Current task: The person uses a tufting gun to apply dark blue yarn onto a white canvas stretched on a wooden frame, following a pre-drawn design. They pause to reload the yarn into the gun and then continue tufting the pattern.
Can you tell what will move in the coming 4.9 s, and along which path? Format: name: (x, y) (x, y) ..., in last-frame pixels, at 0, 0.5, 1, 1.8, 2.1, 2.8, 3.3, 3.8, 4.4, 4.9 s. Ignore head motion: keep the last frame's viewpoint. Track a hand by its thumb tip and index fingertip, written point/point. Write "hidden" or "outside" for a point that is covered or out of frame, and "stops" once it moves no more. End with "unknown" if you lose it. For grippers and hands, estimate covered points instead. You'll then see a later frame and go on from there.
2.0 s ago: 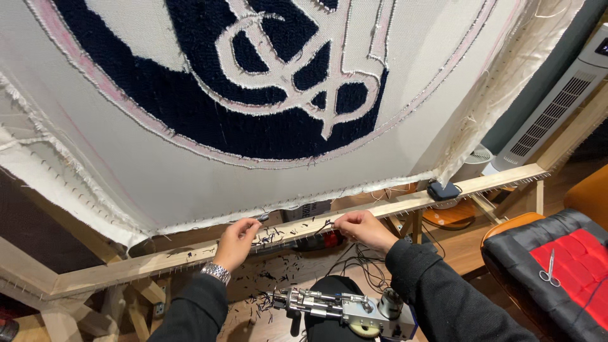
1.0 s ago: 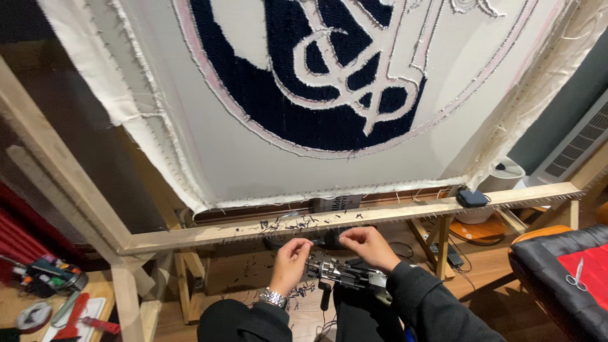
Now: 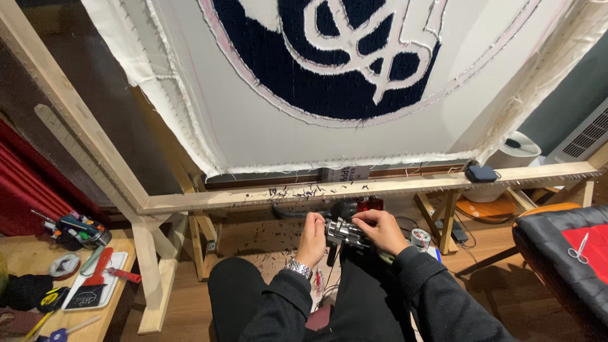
wire yarn threader with red and white tassel: (318, 279) hidden hidden hidden (309, 274) hidden hidden hidden (288, 265) hidden
dark blue yarn strand: (338, 225) (339, 221) (336, 218) (331, 218) (326, 209) (318, 212) (314, 218) stops
left hand: (319, 225)/(325, 225) (327, 226)/(335, 218) (334, 228)/(334, 217) (329, 218)/(330, 217) (299, 224)/(307, 226) (307, 231)/(315, 221) (309, 234)/(316, 232) (307, 233)/(314, 238) (311, 228)/(314, 218) (310, 228)/(307, 213)
right hand: (352, 225)/(351, 221) (347, 228)/(345, 225) (345, 226)/(339, 218) (334, 226)/(331, 219) (328, 206)/(326, 206) (318, 212)/(319, 215) (313, 221)/(316, 224) stops

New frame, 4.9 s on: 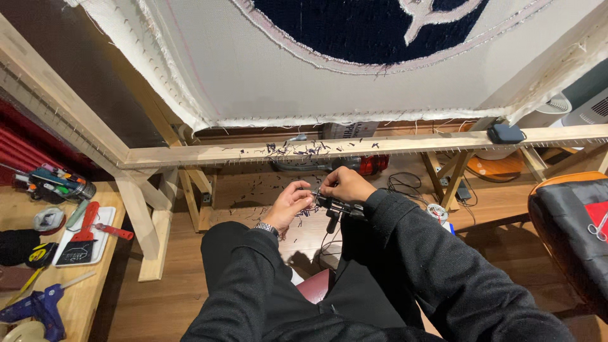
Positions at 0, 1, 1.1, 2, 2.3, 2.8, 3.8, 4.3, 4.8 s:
left hand: (315, 201)/(312, 183) (327, 192)/(327, 186) (327, 191)/(327, 186) (327, 190)/(328, 180) (325, 189)/(327, 184) (328, 195)/(324, 187) (313, 202)/(313, 193) stops
right hand: (317, 195)/(318, 195) (325, 188)/(330, 185) (329, 187)/(329, 184) (324, 190)/(321, 188) (325, 188)/(322, 188) (325, 190)/(321, 186) (330, 196)/(332, 195) (334, 195)/(337, 196) (328, 197)/(333, 198)

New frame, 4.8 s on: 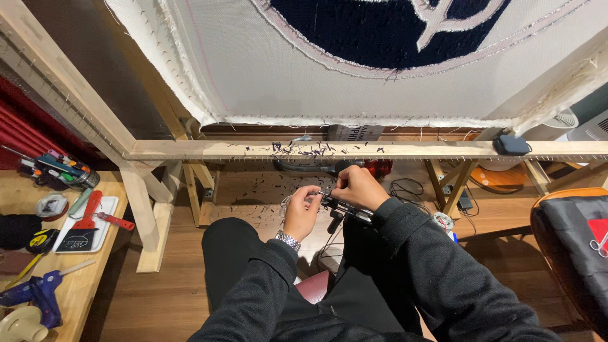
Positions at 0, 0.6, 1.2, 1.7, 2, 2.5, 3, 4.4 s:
wire yarn threader with red and white tassel: hidden hidden hidden hidden hidden hidden (297, 208) (310, 198)
dark blue yarn strand: (330, 193) (332, 194) (331, 193) (325, 193) (315, 200) (305, 199) (315, 180) (321, 180)
left hand: (321, 198)/(322, 190) (321, 198)/(323, 190) (322, 197)/(325, 191) (319, 204)/(320, 202) (302, 216)/(304, 214) (283, 203)/(286, 197) (305, 172)/(311, 169) (306, 135)/(306, 134)
right hand: (333, 198)/(339, 199) (334, 201)/(340, 201) (332, 199)/(336, 200) (330, 195)/(328, 191) (332, 196)/(331, 194) (326, 190)/(327, 183) (309, 158)/(306, 156) (310, 156)/(305, 153)

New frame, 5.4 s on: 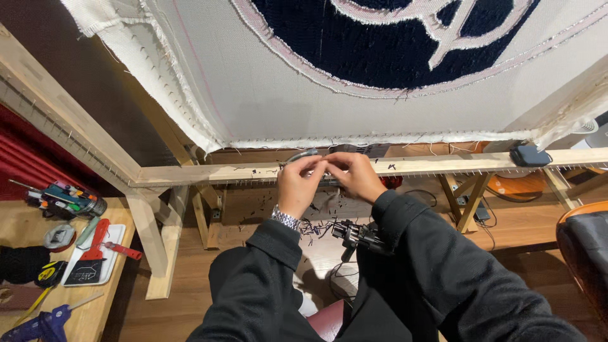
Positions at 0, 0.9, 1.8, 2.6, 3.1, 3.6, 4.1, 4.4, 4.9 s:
silver and blue tufting gun: (372, 239) (389, 249) (396, 246) (351, 213) (392, 171) (441, 124) (435, 59) (457, 28) outside
wire yarn threader with red and white tassel: (331, 199) (366, 145) (359, 145) (359, 145) (359, 145) hidden hidden hidden hidden
dark blue yarn strand: (334, 213) hidden hidden hidden (373, 205) (396, 155) (281, 93) (280, 72) (277, 43)
left hand: (324, 169)/(324, 163) (350, 256)/(351, 249) (341, 244)/(340, 249) (311, 228)/(305, 221) (332, 173)/(329, 167) (358, 108)/(361, 118) (317, 40)/(338, 42) (293, 26)/(326, 35) outside
right hand: (323, 167)/(319, 161) (371, 116)/(376, 111) (468, 222)/(429, 235) (397, 236)/(404, 201) (414, 203)/(420, 194) (464, 173)/(478, 181) (446, 123)/(449, 138) (469, 98)/(461, 124) (512, 30)/(496, 72)

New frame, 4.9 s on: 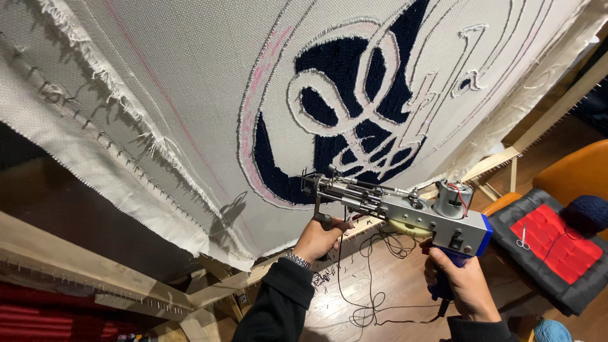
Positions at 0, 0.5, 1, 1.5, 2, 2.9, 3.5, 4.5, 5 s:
silver and blue tufting gun: (409, 214) (430, 206) (444, 209) (424, 217) (403, 217) (381, 216) (374, 211) (355, 189) (354, 189)
dark blue yarn strand: (340, 258) (357, 269) (377, 271) (370, 282) (343, 266) (324, 256) (319, 250) (312, 235) (317, 234)
left hand: (341, 232)/(352, 231) (370, 223)/(376, 234) (375, 236)/(386, 232) (374, 234)/(376, 232) (348, 221)/(355, 221) (330, 213)/(335, 215) (324, 214)/(329, 216) (309, 197)/(312, 196) (313, 195)/(313, 195)
right hand: (433, 252)/(432, 259) (473, 237)/(456, 246) (471, 246)/(460, 251) (446, 255)/(462, 272) (417, 257)/(426, 266) (392, 254)/(400, 261) (384, 249)/(393, 254) (361, 225)/(371, 231) (361, 226)/(372, 235)

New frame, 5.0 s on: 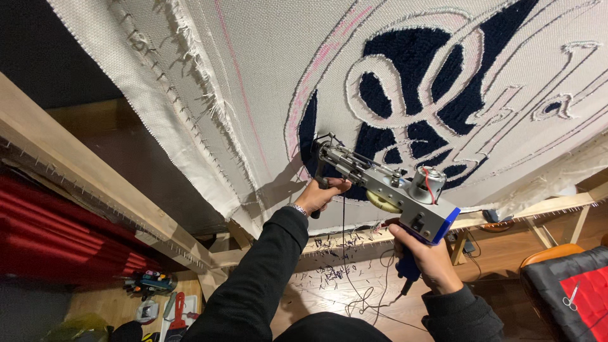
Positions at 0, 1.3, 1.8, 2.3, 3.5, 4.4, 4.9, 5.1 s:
silver and blue tufting gun: (393, 192) (424, 211) (423, 210) (416, 205) (393, 192) (391, 191) (391, 185) (393, 186)
dark blue yarn strand: (344, 228) (348, 251) (346, 247) (345, 245) (340, 227) (348, 225) (353, 218) (353, 221)
left hand: (349, 188)/(348, 188) (356, 217)/(351, 228) (358, 213)/(348, 222) (360, 209)/(358, 213) (340, 191)/(336, 195) (310, 192)/(302, 204) stops
right hand: (391, 232)/(402, 243) (433, 252)/(434, 258) (428, 252)/(433, 263) (419, 251)/(433, 257) (400, 237)/(406, 220) (396, 235)/(396, 229) (401, 230)/(399, 221) (402, 231)/(400, 225)

